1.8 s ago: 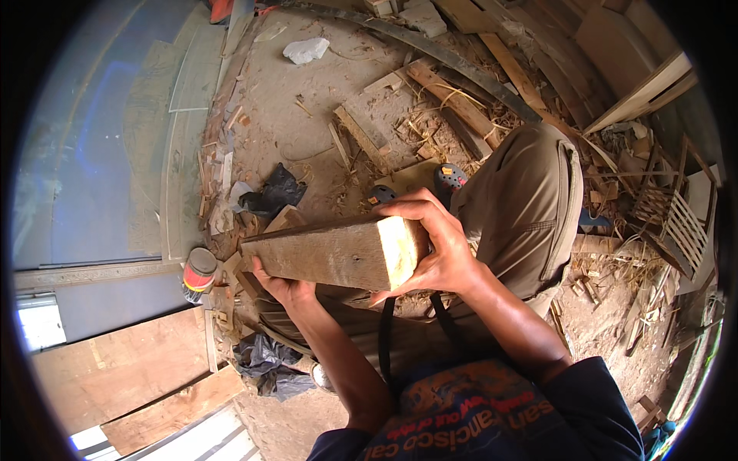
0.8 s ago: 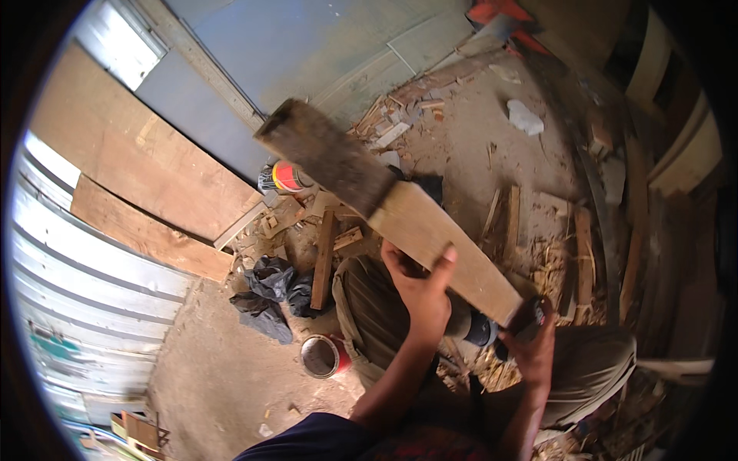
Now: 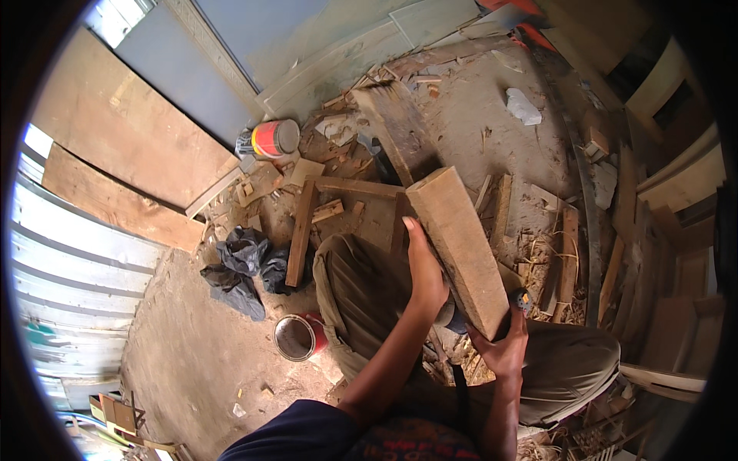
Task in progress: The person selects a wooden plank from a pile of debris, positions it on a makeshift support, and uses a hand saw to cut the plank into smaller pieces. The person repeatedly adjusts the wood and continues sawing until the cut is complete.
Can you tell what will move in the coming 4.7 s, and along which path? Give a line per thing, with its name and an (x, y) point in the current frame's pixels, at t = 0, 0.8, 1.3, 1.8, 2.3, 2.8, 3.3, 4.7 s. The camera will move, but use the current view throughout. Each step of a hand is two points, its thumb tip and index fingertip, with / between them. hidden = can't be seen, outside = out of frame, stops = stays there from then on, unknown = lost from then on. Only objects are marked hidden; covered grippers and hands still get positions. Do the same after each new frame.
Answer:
short thick wooden block: (458, 251) (475, 221) (453, 185) stops
weathered gray-brown plank with a broken end: (409, 156) (408, 246) (420, 253) (513, 200) (554, 262) (543, 247) (531, 241) (536, 245)
hand saw with orange handle: (546, 388) (546, 388) (546, 388) (546, 388) (546, 388) (546, 388) (546, 388) (573, 405)
left hand: (402, 220)/(432, 209) (387, 222)/(410, 227) (394, 220)/(413, 217) (515, 173)/(502, 180) (555, 256)/(546, 245) (546, 249)/(539, 238) (524, 255)/(536, 231) (549, 254)/(542, 239)
right hand: (471, 328)/(509, 301) (463, 255)/(482, 255) (483, 242)/(488, 241) (597, 298)/(597, 294) (523, 358)/(534, 366) (538, 324)/(559, 324) (541, 288)/(559, 287) (550, 424)/(547, 421)

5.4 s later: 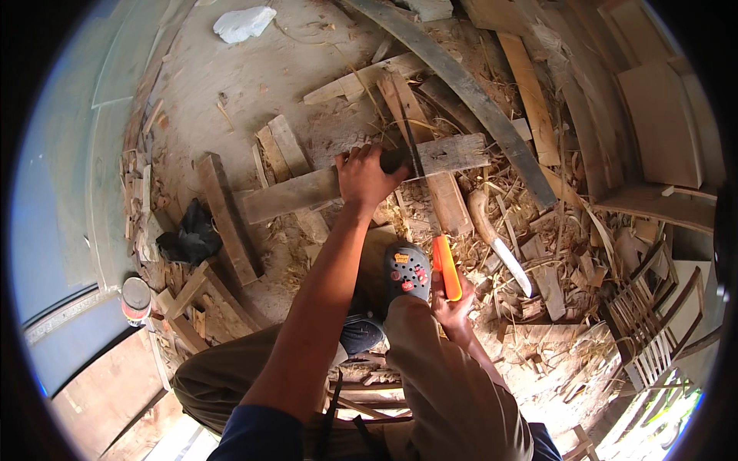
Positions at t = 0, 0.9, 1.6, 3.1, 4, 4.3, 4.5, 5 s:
weathered gray-brown plank with a broken end: (363, 176) (366, 179) (362, 177) (372, 171) (384, 172) (378, 170) (376, 166) (383, 165)
hand saw with orange handle: (432, 219) (430, 201) (427, 190) (504, 224) (497, 234) stops
long dark gray board: (450, 71) (450, 71) (450, 71) (450, 71) (450, 71) (450, 71) (450, 71) (466, 50)
left hand: (405, 165)/(382, 153) (408, 170)/(382, 153) (391, 150)/(382, 154) (440, 211)/(434, 191) (425, 181)/(412, 139) (400, 182)/(378, 144) stops
right hand: (432, 275)/(438, 279) (429, 260)/(432, 263) (436, 259)/(438, 264) (472, 317)/(486, 301) (487, 223)/(492, 220) (497, 241)/(510, 231) (520, 206)/(547, 185) (558, 172)/(572, 148)

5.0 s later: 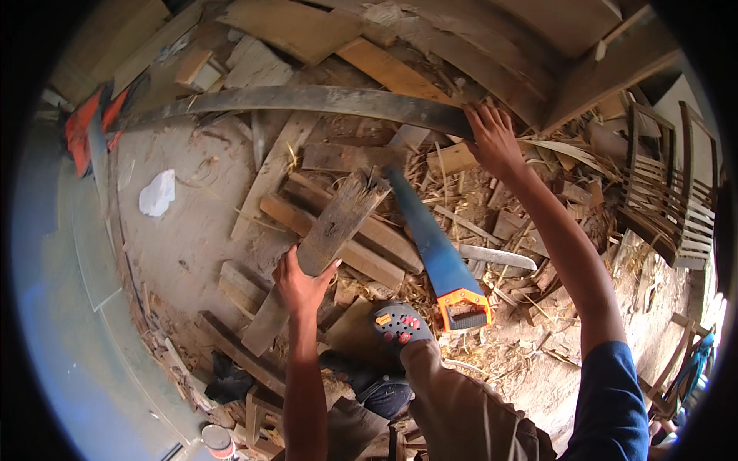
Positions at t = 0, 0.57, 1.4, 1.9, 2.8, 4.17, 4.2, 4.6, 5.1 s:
weathered gray-brown plank with a broken end: (314, 256) (273, 265) (306, 267) (303, 267) (288, 272) (294, 282) (298, 280) (289, 289) (286, 293)
hand saw with orange handle: (441, 256) (441, 256) (441, 256) (441, 256) (441, 256) (556, 237) (552, 224) (353, 277) (328, 280)
flat reddish-brown board: (340, 245) (328, 251) (349, 221) stops
long dark gray board: (311, 99) (301, 121) stops
left hand: (336, 263)/(295, 245) (295, 273)/(255, 262) (329, 266)/(295, 248) (327, 267)/(292, 254) (314, 261)/(277, 256) (331, 252)/(292, 246) (332, 251)/(294, 245) (323, 265)/(285, 253) (322, 267)/(288, 260)
right hand: (471, 137)/(465, 103) (356, 289)/(358, 244) (446, 338)/(453, 316) (486, 274)/(505, 239) (382, 265)/(388, 232) (594, 325)/(600, 313) (604, 313)/(606, 301) (412, 316)/(407, 310) (379, 312)/(378, 313)

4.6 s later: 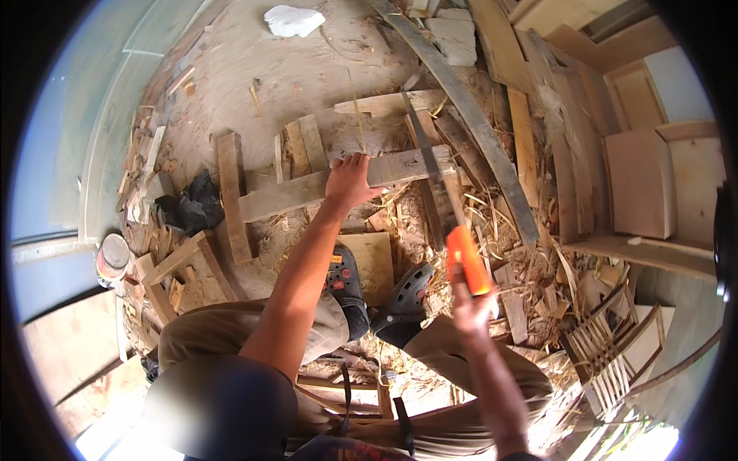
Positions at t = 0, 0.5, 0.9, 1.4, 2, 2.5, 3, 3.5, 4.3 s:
hand saw with orange handle: (450, 213) (402, 202) (401, 208) (405, 234) (407, 217) (405, 180) (410, 233) (418, 256) (409, 243)
left hand: (382, 191)/(364, 158) (382, 192)/(365, 164) (386, 193)/(365, 162) (366, 155)/(359, 173) (366, 156)/(360, 174) (372, 153)/(365, 171) (366, 158)/(358, 177) (364, 157)/(359, 175) (361, 155)/(355, 175)
right hand: (456, 268)/(455, 262) (410, 254)/(409, 254) (407, 261)/(407, 266) (403, 288)/(407, 294) (410, 275)/(413, 284) (411, 245)/(409, 248) (411, 281)/(415, 285) (423, 297)/(425, 284) (411, 286)/(412, 291)

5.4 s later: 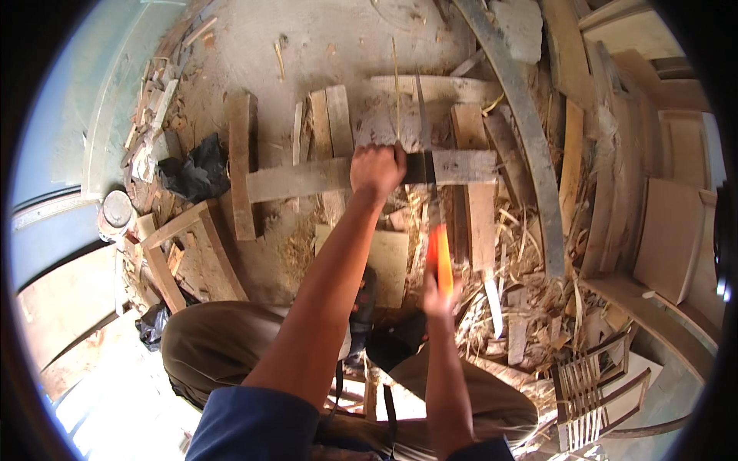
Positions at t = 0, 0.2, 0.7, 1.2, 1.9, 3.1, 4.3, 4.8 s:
hand saw with orange handle: (435, 207) (434, 239) (434, 195) (438, 178) (437, 205) (431, 244) (430, 250) (465, 233)
right hand: (426, 267)/(427, 270) (427, 297)/(428, 292) (426, 252)/(428, 261) (434, 249)/(432, 260) (431, 268)/(432, 271) (427, 295)/(429, 278) (419, 302)/(421, 306) (441, 286)/(440, 286)

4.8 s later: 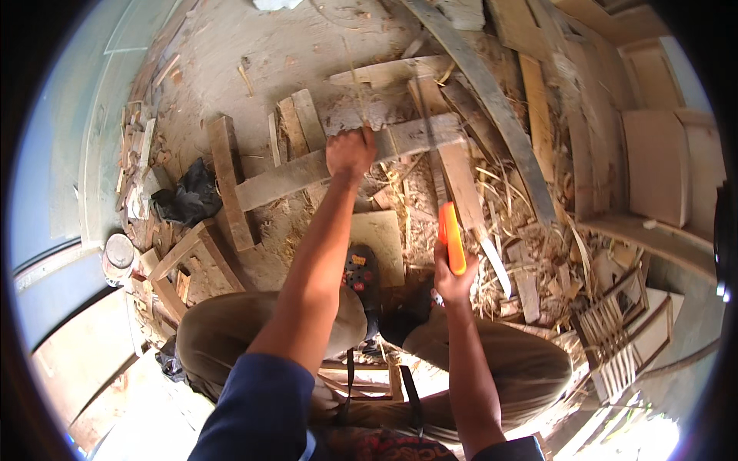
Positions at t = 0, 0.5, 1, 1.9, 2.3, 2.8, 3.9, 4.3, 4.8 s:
hand saw with orange handle: (441, 187) (488, 197) (478, 203) stops
low wooden stool: (363, 378) (363, 378) (363, 378) (363, 378) (351, 404) (368, 383) (367, 341) stops
small wooden stick: hidden hidden hidden hidden (336, 326) (336, 326) (329, 301) (223, 280) hidden
left hand: (367, 127)/(360, 142) (391, 201)/(381, 192) (370, 267)/(351, 244) (362, 325)/(354, 324) (354, 399)/(344, 383) (368, 360)/(358, 350) (104, 270)/(106, 229) (80, 302)/(82, 253) (288, 213)/(271, 199)
right hand: (436, 248)/(434, 249) (466, 241)/(476, 225) (415, 267)/(420, 251) (373, 341)/(381, 336) (373, 395)/(372, 384) (383, 364)/(387, 350) (355, 296)/(354, 283) (247, 284)/(256, 265) (432, 218)/(438, 212)

